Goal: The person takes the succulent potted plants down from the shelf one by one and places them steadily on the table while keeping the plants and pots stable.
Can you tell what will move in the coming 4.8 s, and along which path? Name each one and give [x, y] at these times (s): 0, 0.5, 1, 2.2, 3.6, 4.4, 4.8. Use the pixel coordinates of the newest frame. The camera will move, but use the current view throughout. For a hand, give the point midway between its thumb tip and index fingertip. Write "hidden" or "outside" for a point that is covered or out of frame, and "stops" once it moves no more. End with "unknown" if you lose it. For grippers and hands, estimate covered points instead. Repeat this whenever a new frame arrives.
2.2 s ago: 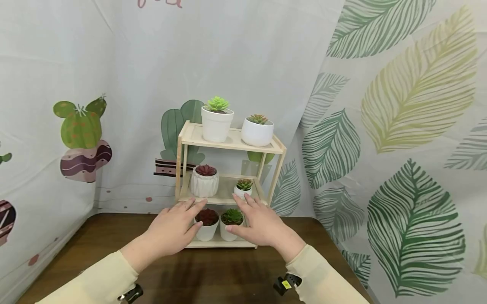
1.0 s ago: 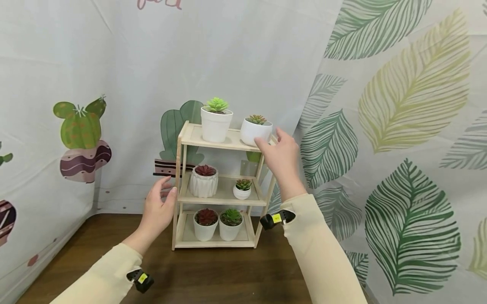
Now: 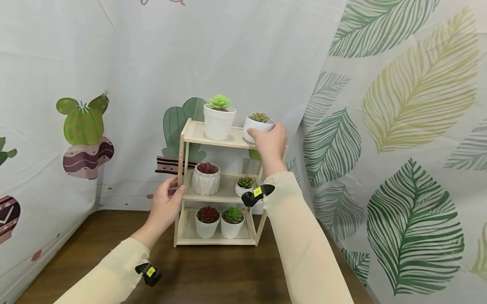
round white pot with reddish-green succulent: [258, 129] [258, 129] [258, 128] [259, 128] [296, 141] [308, 176] [301, 193]
right hand: [258, 125] [257, 125] [257, 125] [256, 125] [295, 137] [306, 174] [300, 192]

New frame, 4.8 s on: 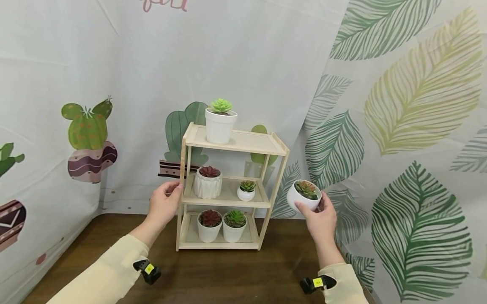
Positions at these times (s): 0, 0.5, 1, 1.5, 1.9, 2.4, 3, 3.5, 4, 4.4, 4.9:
round white pot with reddish-green succulent: [304, 196] [297, 215] [294, 231] [294, 240] [294, 242] [295, 245] [296, 246] [294, 246] stops
right hand: [303, 195] [295, 214] [292, 230] [291, 238] [292, 241] [293, 243] [293, 246] [294, 233] [286, 193] [280, 178] [276, 176]

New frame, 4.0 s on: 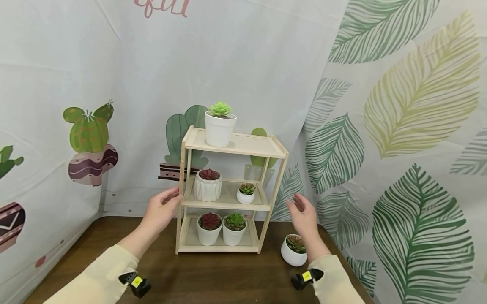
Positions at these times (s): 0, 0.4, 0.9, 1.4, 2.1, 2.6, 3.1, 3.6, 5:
left hand: [176, 189] [175, 191] [174, 193] [174, 189] [191, 159] [201, 133] [209, 125] [209, 119] [213, 119]
right hand: [285, 196] [279, 181] [276, 179] stops

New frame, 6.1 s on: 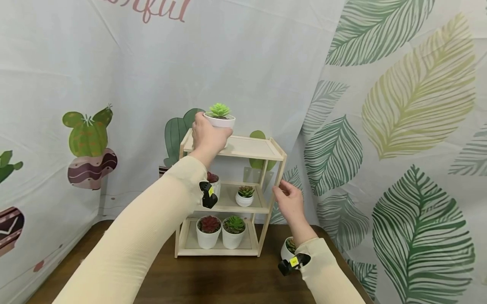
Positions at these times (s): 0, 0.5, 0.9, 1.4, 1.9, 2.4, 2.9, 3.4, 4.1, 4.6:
tapered white pot with bright green succulent: [220, 126] [217, 119] [209, 112] [191, 113] [170, 119] [148, 138] [132, 167] [127, 195] [121, 227] [118, 241]
left hand: [212, 120] [208, 112] [201, 105] [185, 106] [164, 111] [142, 129] [125, 159] [122, 190] [114, 223] [111, 238]

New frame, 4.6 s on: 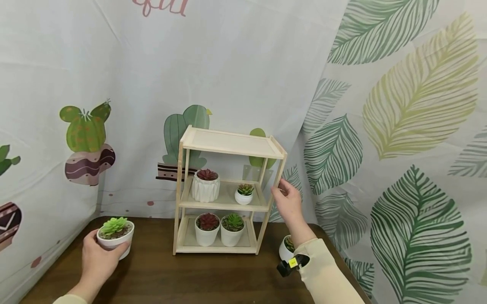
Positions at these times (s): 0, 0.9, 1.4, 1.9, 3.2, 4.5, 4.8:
tapered white pot with bright green succulent: [116, 237] [114, 244] [114, 245] [112, 246] [117, 254] hidden hidden
left hand: [109, 234] [106, 243] [106, 244] [104, 245] [150, 189] [178, 157] [178, 157]

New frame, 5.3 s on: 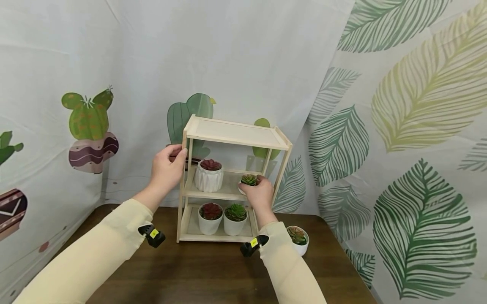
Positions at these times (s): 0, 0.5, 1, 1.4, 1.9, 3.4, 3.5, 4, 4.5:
tiny white pot with small green succulent: [248, 184] [248, 184] [248, 184] [248, 183] [249, 184] [273, 207] [278, 209] [306, 219] [319, 233]
right hand: [243, 178] [242, 182] [242, 181] [242, 182] [243, 182] [266, 204] [272, 206] [298, 216] [312, 229]

